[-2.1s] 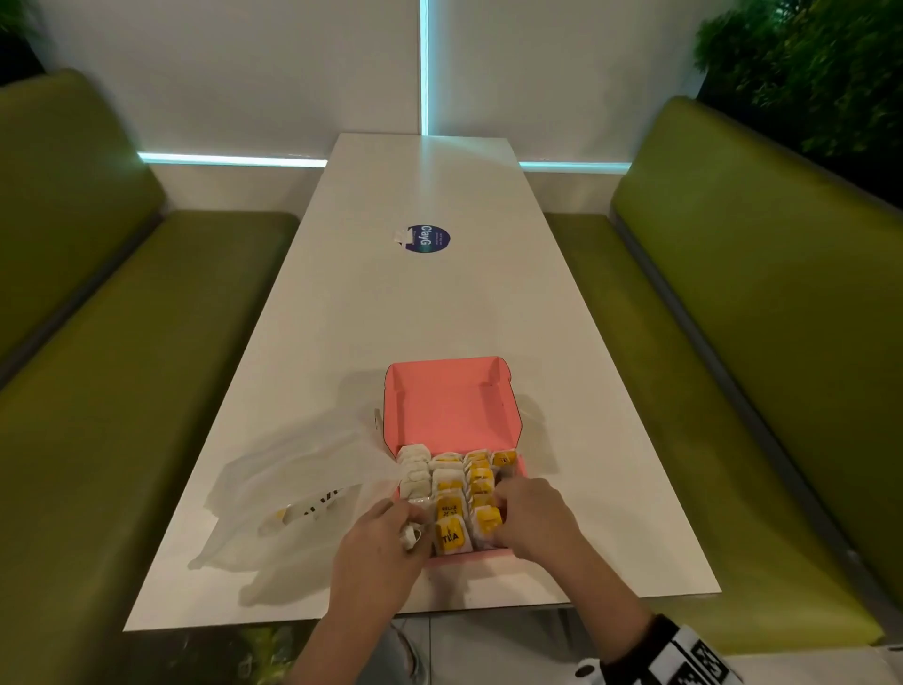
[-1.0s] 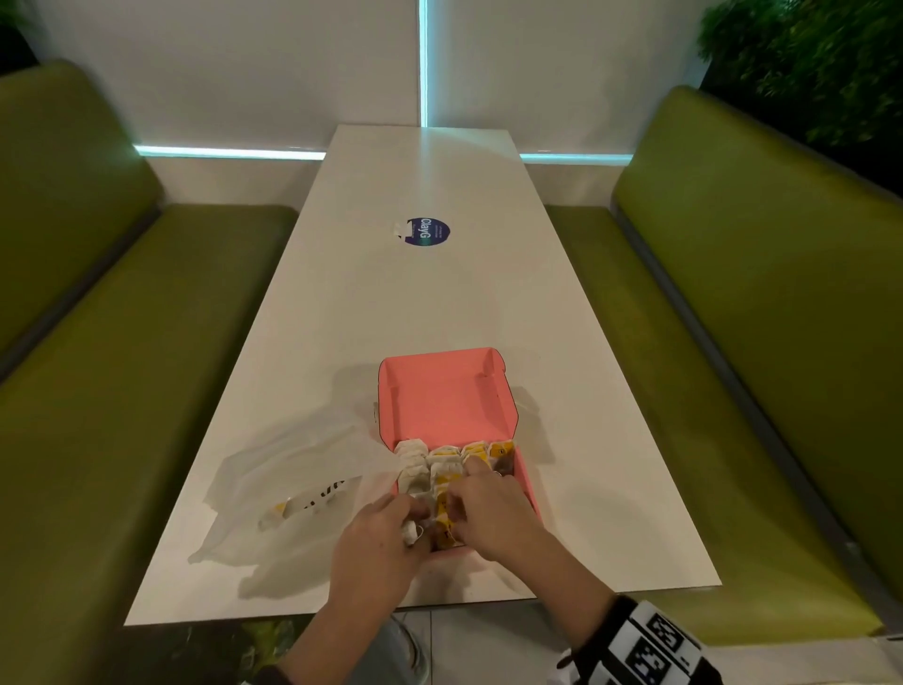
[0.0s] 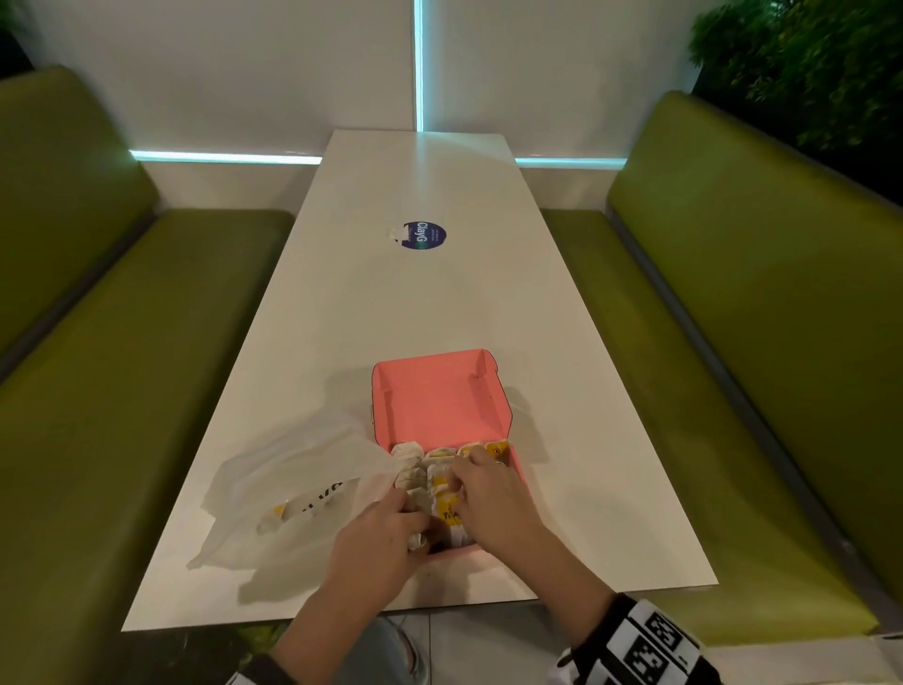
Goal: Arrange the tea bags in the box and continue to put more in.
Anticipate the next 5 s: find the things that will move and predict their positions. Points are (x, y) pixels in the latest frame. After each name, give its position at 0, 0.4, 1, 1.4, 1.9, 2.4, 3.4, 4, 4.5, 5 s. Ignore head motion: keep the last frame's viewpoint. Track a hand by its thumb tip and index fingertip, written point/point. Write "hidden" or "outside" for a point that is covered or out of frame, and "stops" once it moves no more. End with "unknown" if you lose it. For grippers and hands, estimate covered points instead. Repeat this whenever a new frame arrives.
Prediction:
tea bag with yellow tag: hidden hidden (414, 501) (427, 486) (444, 483) (462, 482) (462, 470) (468, 465) (463, 459) (463, 456)
tea bag with yellow tag: (416, 542) (416, 539) (410, 527) (407, 527) (407, 499) (380, 530) (399, 482) (424, 488) (434, 484) (409, 484)
left hand: (433, 560)/(441, 539) (441, 522)/(454, 506) (398, 452)/(423, 437) (396, 444)/(439, 446) (443, 479)/(454, 479) (394, 457)/(385, 504) (441, 452)/(448, 466) (469, 508)/(458, 503) (474, 490)/(471, 473) (455, 484)/(444, 493)
right hand: (464, 490)/(449, 476) (482, 505)/(475, 508) (428, 483)/(428, 474) (445, 475)/(447, 475) (456, 471)/(455, 465) (474, 462)/(470, 464) (462, 473)/(462, 474) (470, 457)/(471, 461) (471, 449)/(468, 450) (466, 452)/(465, 450)

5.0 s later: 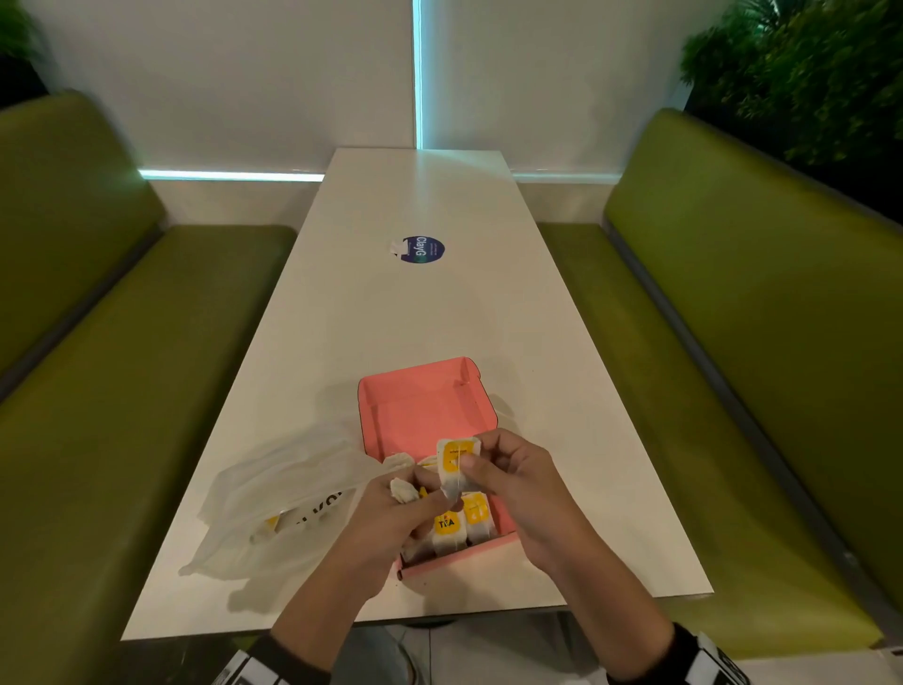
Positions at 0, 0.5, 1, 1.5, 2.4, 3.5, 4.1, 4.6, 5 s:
tea bag with yellow tag: (457, 463) (459, 456) (469, 481) (499, 482) (491, 477) (496, 471) hidden hidden hidden
tea bag with yellow tag: hidden hidden hidden hidden hidden hidden (424, 506) (423, 494) (451, 471)
tea bag with yellow tag: (405, 491) (401, 494) (419, 505) (435, 551) (429, 550) (427, 551) (415, 517) (412, 539) (416, 527)
left hand: (449, 492)/(438, 500) (455, 499)/(450, 484) (461, 504)/(462, 495) (462, 542)/(469, 526) (461, 550)/(463, 539) (464, 557)/(463, 546) (446, 530)/(425, 458) (435, 528)/(425, 428) (439, 485)/(447, 468)
right hand: (460, 459)/(460, 458) (463, 450)/(461, 452) (446, 513)/(448, 467) (495, 478)/(503, 478) (500, 471)/(492, 479) (504, 483)/(496, 481) (439, 503)/(430, 480) (431, 510)/(418, 492) (453, 470)/(458, 479)

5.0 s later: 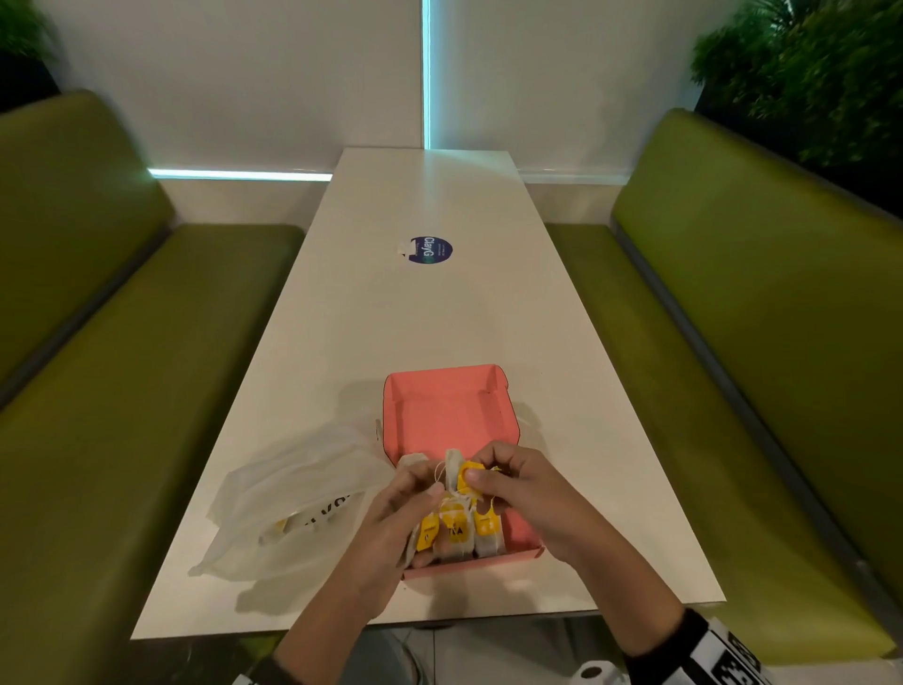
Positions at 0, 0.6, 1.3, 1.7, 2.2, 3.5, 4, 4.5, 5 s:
tea bag with yellow tag: (461, 475) (465, 475) (468, 485) (470, 496) (488, 529) (468, 486) (484, 466) (485, 479) (490, 464)
left hand: (450, 489)/(457, 472) (449, 480)/(438, 456) (460, 495)/(450, 468) (461, 484)/(459, 516) (423, 455)/(448, 482) (452, 463)/(460, 476) (478, 467)/(479, 463) (436, 451)/(445, 455) (497, 494)/(493, 483)
right hand: (464, 473)/(469, 483) (477, 469)/(483, 480) (478, 463)/(478, 468) (479, 456)/(471, 468) (478, 496)/(488, 496) (487, 506)/(463, 430) (486, 462)/(491, 465) (489, 473)/(488, 475) (493, 452)/(488, 457)

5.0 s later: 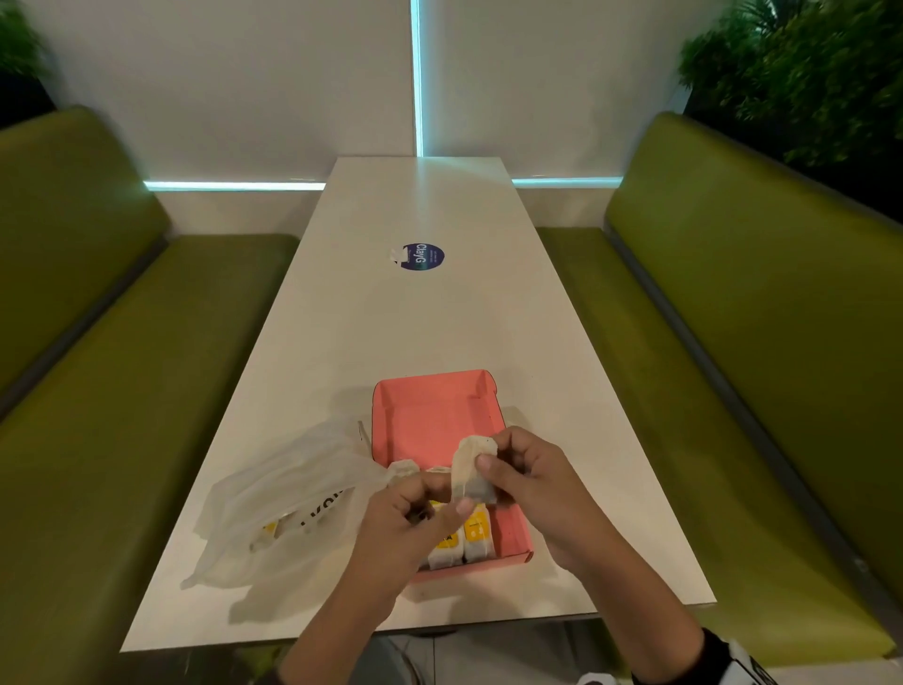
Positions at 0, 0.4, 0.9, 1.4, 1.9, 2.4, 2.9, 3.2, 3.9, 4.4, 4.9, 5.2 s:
tea bag with yellow tag: (474, 469) (475, 464) (479, 466) (482, 456) (449, 469) (463, 489) (445, 481) (444, 469) (485, 503) (489, 524) (502, 510) (491, 504)
left hand: (480, 499)/(475, 488) (468, 491)/(456, 484) (479, 507)/(482, 510) (450, 508)/(468, 497) (456, 482)/(456, 483) (472, 495)/(462, 513) (443, 479)/(453, 503) (441, 480)/(453, 503) (491, 519)/(491, 549) (498, 534)/(501, 534) (471, 549)/(478, 538) (472, 550)/(478, 540)
right hand: (478, 457)/(473, 462) (472, 457)/(472, 457) (474, 464)/(463, 462) (484, 448)/(479, 449) (474, 446)/(461, 452) (466, 472)/(469, 467) (458, 496)/(465, 488) (451, 496)/(455, 499) (483, 508)/(490, 492) (487, 533)/(505, 523) (498, 503)/(494, 497) (508, 571)/(505, 547)

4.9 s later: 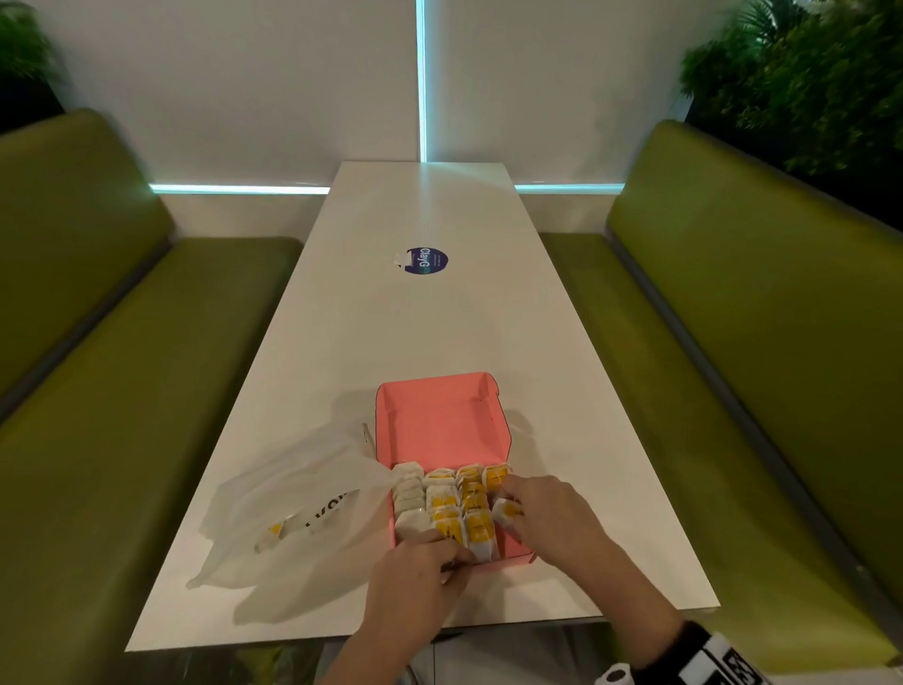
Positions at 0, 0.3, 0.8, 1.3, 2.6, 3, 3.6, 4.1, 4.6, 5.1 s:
tea bag with yellow tag: (506, 513) (496, 506) (497, 500) (497, 497) hidden hidden hidden hidden hidden hidden
tea bag with yellow tag: hidden hidden hidden hidden (433, 536) (453, 494) (469, 482) (464, 494) stops
left hand: (476, 551)/(482, 540) (477, 552)/(483, 542) (475, 561)/(483, 553) (472, 585)/(477, 576) (398, 459)/(449, 469) (448, 492)/(457, 493) (461, 497)/(452, 448) (472, 492)/(468, 478) (457, 485)/(449, 486) (456, 495)/(454, 490)
right hand: (503, 505)/(498, 500) (512, 574)/(509, 549) (510, 496)/(502, 470) (505, 504)/(503, 497) (433, 543)/(434, 524) (461, 476)/(461, 456) (479, 480)/(484, 478) (464, 493)/(471, 461) (478, 481)/(476, 483) (470, 495)/(479, 504)

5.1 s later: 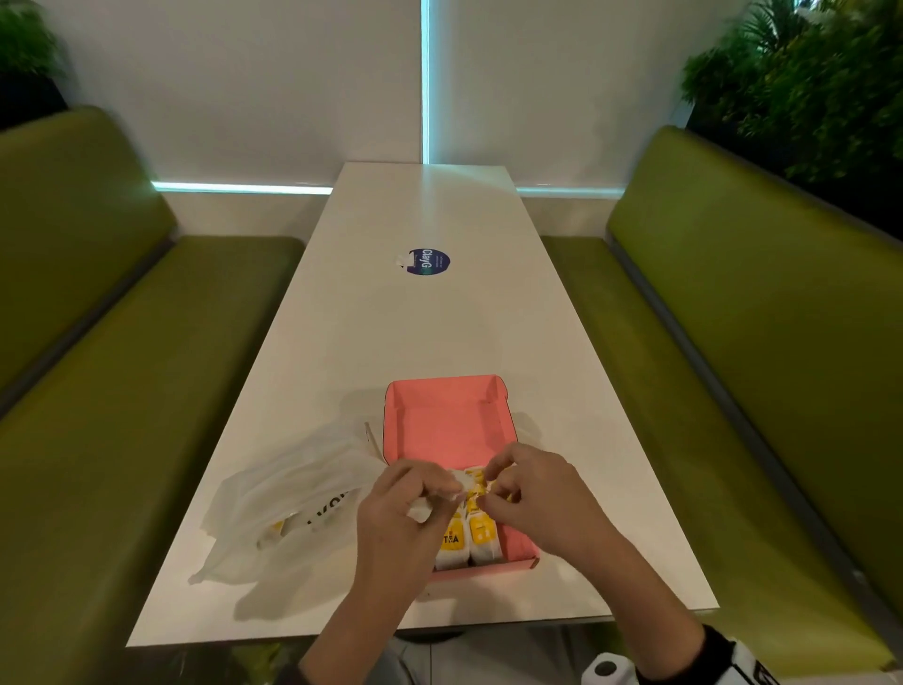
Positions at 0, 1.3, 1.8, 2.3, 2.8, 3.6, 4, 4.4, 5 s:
tea bag with yellow tag: (467, 490) (472, 500) (474, 502) (471, 503) (469, 501) (482, 499) (505, 494) (500, 505) (499, 514)
left hand: (460, 493)/(458, 489) (457, 484)/(457, 477) (453, 484)/(459, 474) (473, 498)/(472, 491) (456, 491)/(463, 487) (471, 492)/(476, 488) (474, 510)/(476, 498) (489, 579)/(496, 581) (489, 575)/(486, 585)
right hand: (474, 494)/(482, 503) (474, 508)/(474, 494) (477, 498)/(478, 478) (479, 500)/(482, 487) (477, 516)/(491, 506) (471, 512)/(471, 475) (503, 494)/(500, 489) (523, 490)/(507, 483) (507, 556)/(502, 515)

